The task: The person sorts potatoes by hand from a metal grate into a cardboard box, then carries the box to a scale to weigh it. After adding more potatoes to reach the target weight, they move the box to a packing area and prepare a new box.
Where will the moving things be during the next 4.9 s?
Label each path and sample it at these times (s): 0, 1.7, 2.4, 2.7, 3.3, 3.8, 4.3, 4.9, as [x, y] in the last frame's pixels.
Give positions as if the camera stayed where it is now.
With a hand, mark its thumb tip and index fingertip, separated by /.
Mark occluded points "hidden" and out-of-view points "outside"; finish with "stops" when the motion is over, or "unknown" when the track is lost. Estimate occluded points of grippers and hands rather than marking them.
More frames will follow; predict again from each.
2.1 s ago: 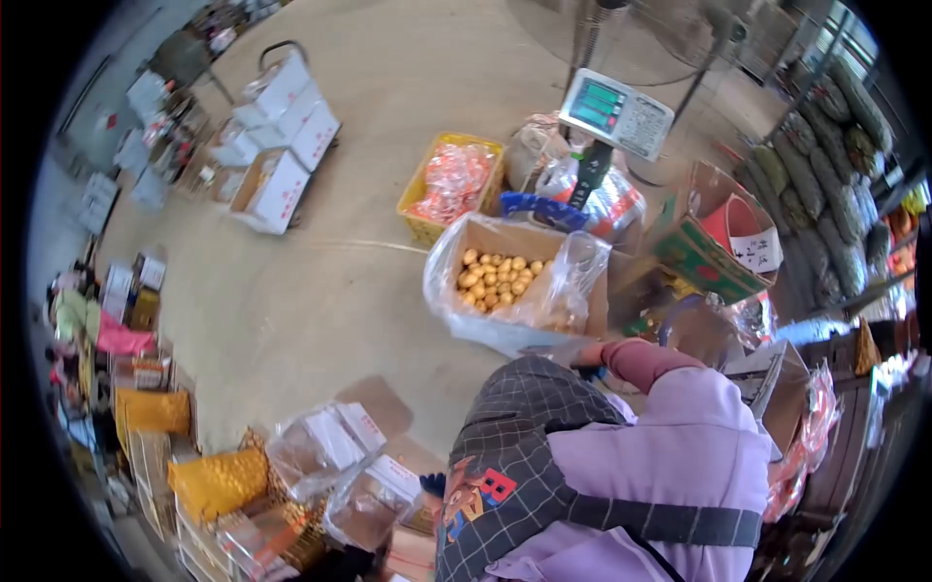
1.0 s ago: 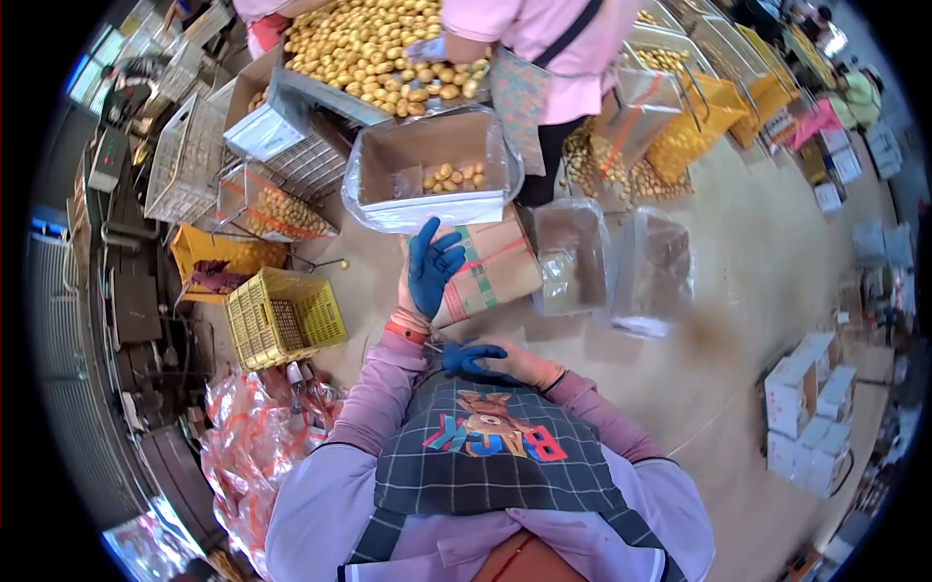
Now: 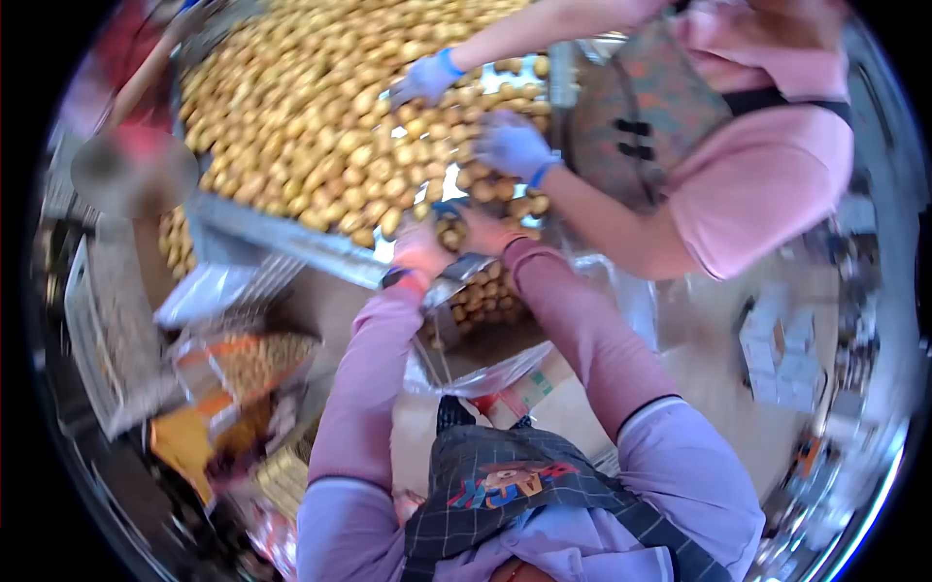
handful of potatoes: [419, 221] [711, 532] [689, 495] hidden hidden hidden hidden hidden
handful of potatoes: [453, 230] [697, 556] [682, 518] hidden hidden hidden hidden hidden
left hand: [457, 254]/[434, 214] [719, 529]/[719, 532] [684, 500]/[687, 494] [697, 511]/[694, 509] [745, 509]/[753, 499] [723, 500]/[730, 486] [537, 337]/[507, 313] [446, 249]/[430, 216]
right hand: [454, 253]/[442, 205] [700, 562]/[699, 553] [681, 520]/[679, 521] [663, 542]/[657, 541] [707, 563]/[712, 565] [693, 528]/[696, 520] [662, 487]/[664, 474] [639, 476]/[634, 462]

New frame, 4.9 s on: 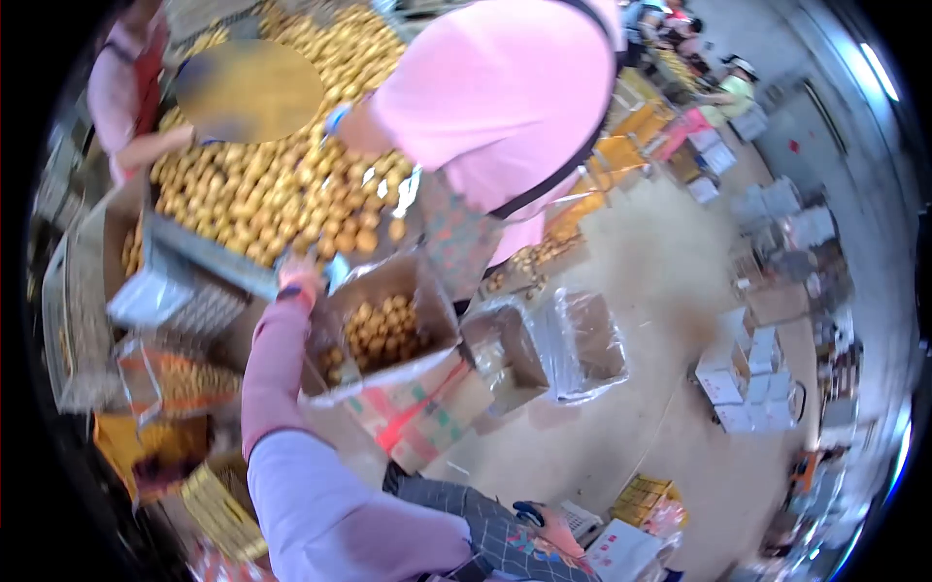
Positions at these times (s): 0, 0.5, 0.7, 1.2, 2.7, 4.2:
clear plastic liner bag: [641, 578] [641, 578] [641, 578] [641, 578] [641, 578] [613, 564]
a few small potatoes: [301, 250] [317, 251] [318, 253] [548, 512] hidden hidden
left hand: [323, 278]/[312, 249] [336, 277]/[324, 250] [326, 259]/[319, 248] [560, 502]/[569, 484] [716, 501]/[713, 497] [641, 565]/[637, 561]
right hand: [524, 519]/[520, 503] [499, 526]/[502, 507] [496, 526]/[496, 509] [560, 506]/[546, 495] [689, 523]/[699, 520] [649, 554]/[642, 553]

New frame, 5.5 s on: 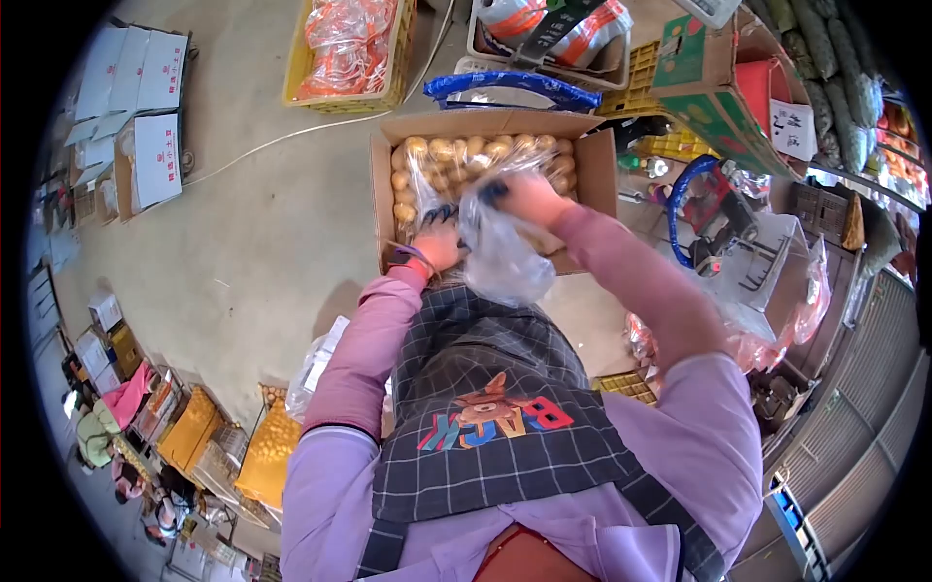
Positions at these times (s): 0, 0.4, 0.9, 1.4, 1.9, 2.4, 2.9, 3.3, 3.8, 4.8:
white cardboard box of potatoes: [492, 195] [492, 195] [492, 195] [489, 194] [383, 196] [110, 205] hidden hidden hidden hidden
clear plastic liner bag: [495, 226] [471, 203] [470, 208] [504, 199] stops
left hand: [465, 252]/[458, 227] [463, 231]/[452, 220] [357, 216]/[344, 195] [387, 243]/[378, 245] [291, 237]/[293, 232] [92, 283]/[99, 293] unknown
right hand: [494, 207]/[495, 198] [517, 188]/[516, 144] [441, 188]/[443, 189] [605, 199]/[605, 189] [494, 251]/[509, 238] [127, 143]/[142, 130] unknown

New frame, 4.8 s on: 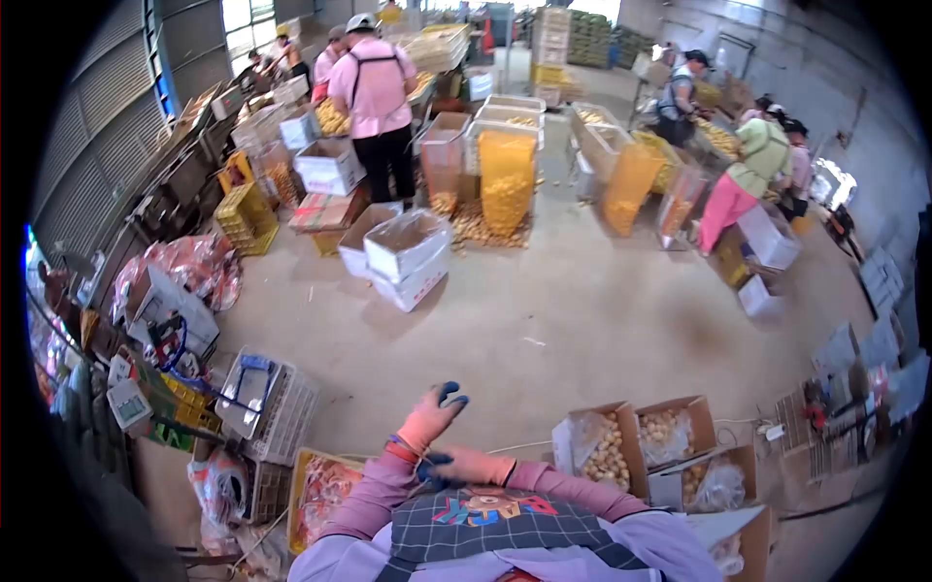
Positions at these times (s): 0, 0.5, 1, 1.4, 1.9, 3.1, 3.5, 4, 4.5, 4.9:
thin elastic band: [403, 450] [430, 303] [402, 218] [375, 235] [409, 251] [384, 224] [389, 205] [383, 229] [420, 271] [418, 264]
empty white box with plastic liner: [406, 244] [406, 244] [406, 244] [406, 244] [406, 244] [406, 244] [406, 244] [406, 244] [427, 274] [423, 266]
left hand: [466, 402]/[456, 382] [444, 297]/[442, 285] [348, 238]/[354, 237] [366, 230]/[368, 236] [418, 243]/[418, 249] [376, 226]/[373, 231] [371, 202]/[375, 208] [357, 242]/[360, 247] [388, 278]/[391, 282] [426, 267]/[424, 272]
right hand: [431, 469]/[426, 467] [448, 287]/[444, 288] [457, 200]/[457, 205] [440, 199]/[440, 204] [421, 259]/[427, 262] [403, 213]/[406, 214] [404, 200]/[403, 208] [408, 208]/[412, 212] [472, 250]/[472, 252] [462, 237]/[467, 242]

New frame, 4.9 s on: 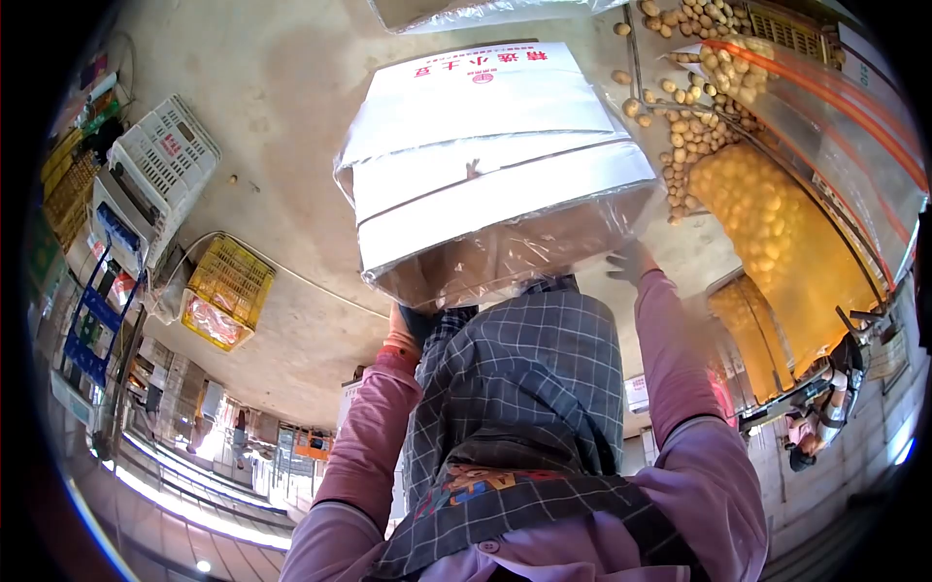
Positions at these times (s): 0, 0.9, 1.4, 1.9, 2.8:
empty white box with plastic liner: [492, 182] [498, 144] [514, 209] [534, 374] outside
empty white box with plastic liner: hidden hidden [401, 171] [363, 240] [349, 261]
left hand: [443, 304]/[441, 281] [352, 182]/[357, 177] [388, 197]/[383, 198] [314, 319]/[317, 317] [306, 350]/[309, 346]
right hand: [619, 232]/[612, 236] [357, 233]/[385, 202] [589, 314]/[585, 287] outside [644, 137]/[620, 141]

